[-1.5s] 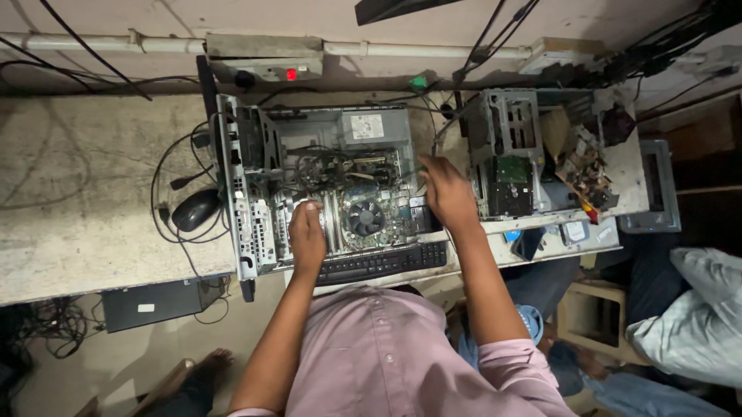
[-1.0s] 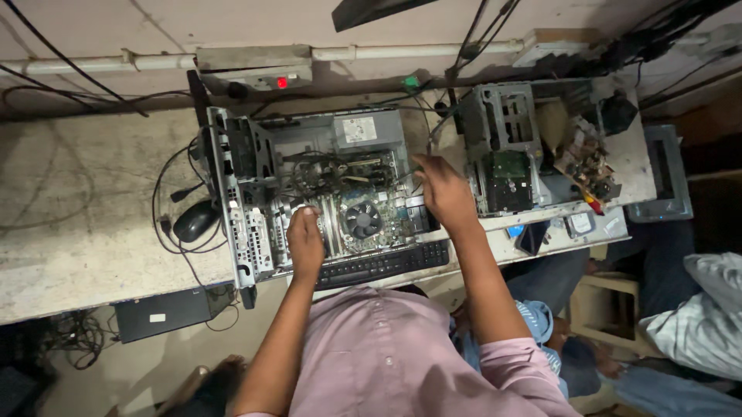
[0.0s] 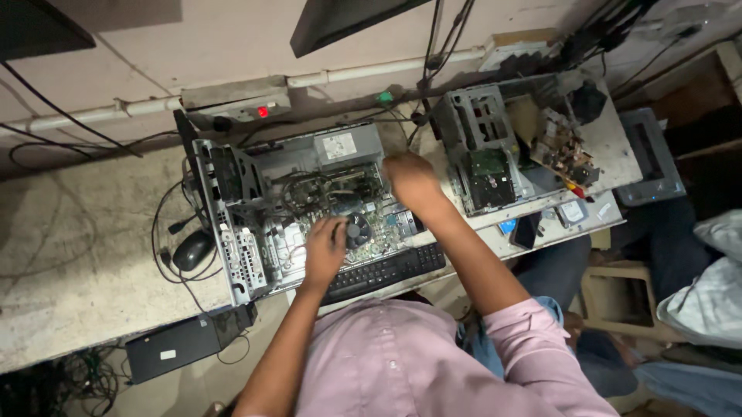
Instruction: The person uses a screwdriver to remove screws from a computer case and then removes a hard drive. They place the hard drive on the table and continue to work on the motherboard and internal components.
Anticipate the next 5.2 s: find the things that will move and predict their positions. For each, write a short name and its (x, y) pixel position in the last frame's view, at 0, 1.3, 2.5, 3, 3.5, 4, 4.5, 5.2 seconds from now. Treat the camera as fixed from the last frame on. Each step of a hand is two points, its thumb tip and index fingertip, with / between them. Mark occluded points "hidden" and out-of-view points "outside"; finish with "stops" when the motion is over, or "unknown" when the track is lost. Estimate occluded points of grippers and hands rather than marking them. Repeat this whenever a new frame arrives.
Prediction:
long green-handled screwdriver: hidden hidden (443, 205) (464, 201) (480, 202) (455, 196) (371, 192) (355, 199)
left hand: (341, 225)/(343, 219) (383, 180)/(389, 171) (368, 195)/(369, 195) (384, 184)/(383, 180) (426, 191)/(425, 190) (398, 186)/(397, 180) (320, 230)/(313, 214) (328, 235)/(316, 203)
right hand: (387, 174)/(389, 170) (379, 168)/(382, 163) (447, 212)/(453, 204) (469, 212)/(473, 203) (484, 211)/(489, 203) (458, 206)/(466, 200) (374, 196)/(378, 186) (354, 202)/(359, 189)

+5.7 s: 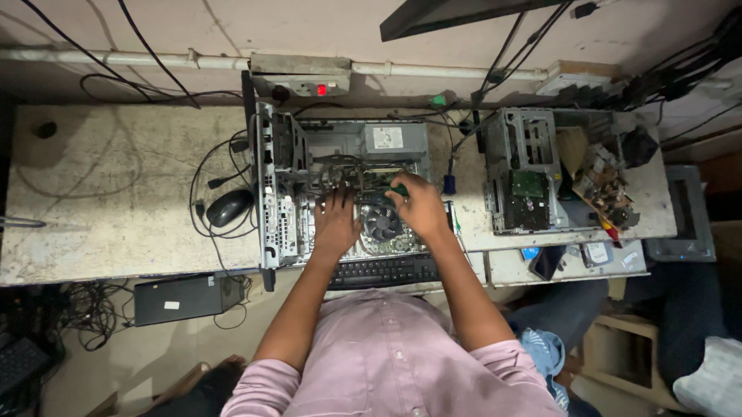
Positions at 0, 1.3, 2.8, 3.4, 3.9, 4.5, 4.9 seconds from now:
long green-handled screwdriver: (392, 190) (359, 174) (438, 185) (473, 231) (473, 232) (526, 241) (519, 245)
left hand: (358, 224)/(350, 189) (358, 181)/(358, 174) (364, 201)/(368, 180) (359, 192)/(356, 192) (361, 190)/(358, 189) (467, 197)/(465, 193) (461, 203)/(465, 203)
right hand: (388, 194)/(396, 184) (356, 183)/(368, 166) (434, 188)/(441, 179) (478, 238)/(483, 234) (473, 241)/(479, 235) (536, 258)/(540, 257) (529, 259)/(532, 259)

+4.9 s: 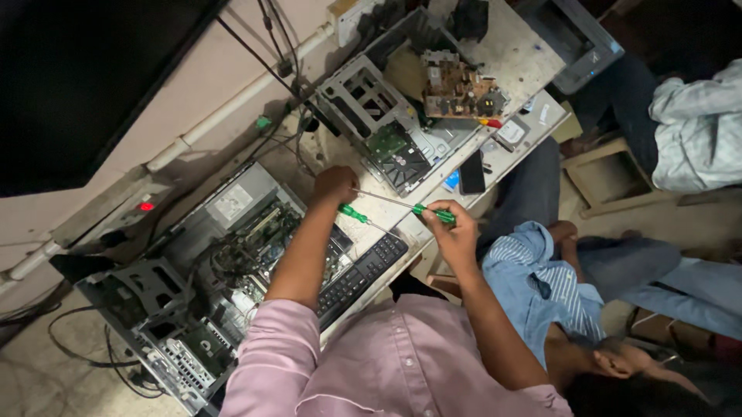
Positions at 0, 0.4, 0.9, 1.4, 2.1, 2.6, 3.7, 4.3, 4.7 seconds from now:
long green-handled screwdriver: (410, 206) (381, 194) (280, 206) (215, 245) (202, 233) (199, 227) hidden hidden hidden
left hand: (352, 192)/(357, 189) (280, 229)/(274, 221) (293, 282)/(267, 266) (287, 285)/(268, 271) (284, 286)/(268, 275) (282, 288)/(267, 277) (270, 282)/(255, 269) (198, 239)/(196, 231) (205, 235)/(198, 235)
right hand: (426, 212)/(430, 209) (389, 199)/(402, 191) (282, 209)/(284, 194) (214, 248)/(210, 237) (196, 238)/(193, 226) (193, 233)/(193, 222) (205, 226)/(195, 221) (178, 242)/(186, 231) (185, 249)/(184, 237)

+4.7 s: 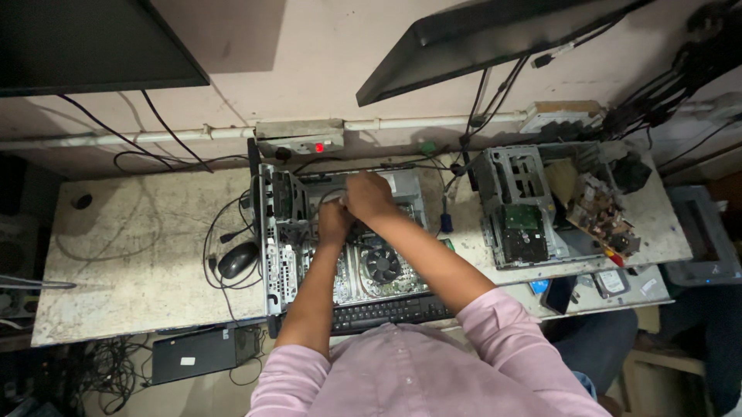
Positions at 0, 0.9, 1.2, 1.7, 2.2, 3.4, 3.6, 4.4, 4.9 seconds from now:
long green-handled screwdriver: hidden hidden (408, 219) (510, 263) (535, 292) (373, 255) (364, 245) (357, 244) (354, 239)
left hand: (360, 200)/(353, 197) (354, 206)/(354, 205) (364, 217)/(361, 209) (440, 228)/(439, 222) (467, 235)/(468, 233) (347, 266)/(325, 243) (342, 265)/(309, 239) (335, 266)/(309, 234) (335, 267)/(309, 237)
right hand: (348, 200)/(353, 192) (372, 215)/(375, 208) (402, 221)/(408, 207) (512, 275)/(516, 270) (534, 295)/(539, 289) (378, 262)/(379, 251) (363, 250)/(363, 239) (359, 251)/(359, 239) (351, 244)/(355, 236)

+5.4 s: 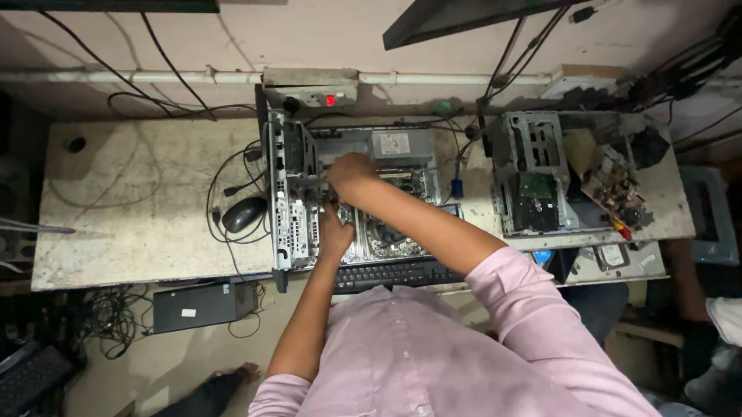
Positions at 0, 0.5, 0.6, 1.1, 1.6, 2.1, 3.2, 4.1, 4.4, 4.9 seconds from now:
long green-handled screwdriver: hidden hidden hidden hidden hidden (408, 184) (468, 237) (499, 264) (488, 259) (483, 251)
left hand: (348, 218)/(325, 186) (354, 214)/(328, 184) (353, 213)/(328, 184) (353, 213)/(328, 183) (354, 212)/(330, 184) (355, 210)/(346, 195) (360, 190)/(354, 194) (371, 189)/(360, 185) (369, 188)/(361, 185) (365, 194)/(358, 190)
right hand: (347, 195)/(348, 184) (340, 180)/(334, 174) (340, 188)/(336, 180) (340, 181)/(337, 177) (348, 190)/(345, 180) (412, 198)/(419, 183) (472, 250)/(477, 240) (499, 276)/(505, 268) (489, 272)/(493, 264) (482, 264)/(487, 255)

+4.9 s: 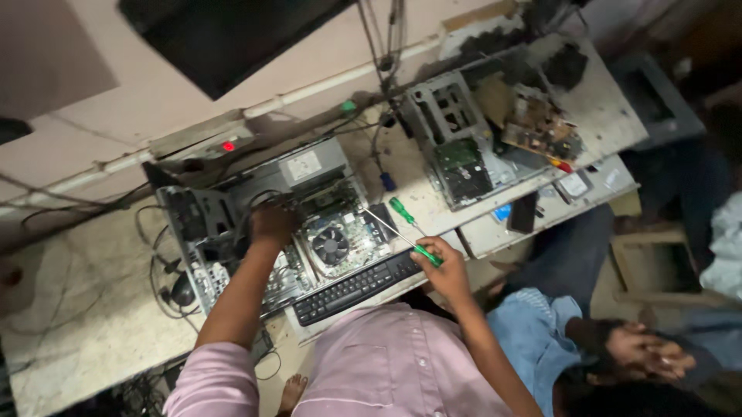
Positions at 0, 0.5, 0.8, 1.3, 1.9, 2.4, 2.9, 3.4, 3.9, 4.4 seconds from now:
long green-handled screwdriver: (410, 242) (416, 245) (418, 246) (445, 243) (481, 246) (430, 218) (386, 191) (388, 191) (402, 207) hidden
left hand: (293, 222)/(286, 219) (295, 218)/(289, 220) (300, 219)/(289, 223) (315, 209)/(308, 211) (420, 186)/(421, 185) (361, 239)/(348, 214) (338, 265)/(313, 232) (338, 263)/(313, 232) (299, 252)/(283, 236) (265, 261)/(261, 247)
right hand: (413, 256)/(417, 245) (421, 262)/(427, 251) (422, 262)/(428, 251) (446, 252)/(452, 248) (480, 260)/(487, 252) (425, 230)/(425, 217) (364, 226)/(373, 202) (369, 225)/(375, 202) (394, 215)/(394, 203) (390, 220)/(381, 220)

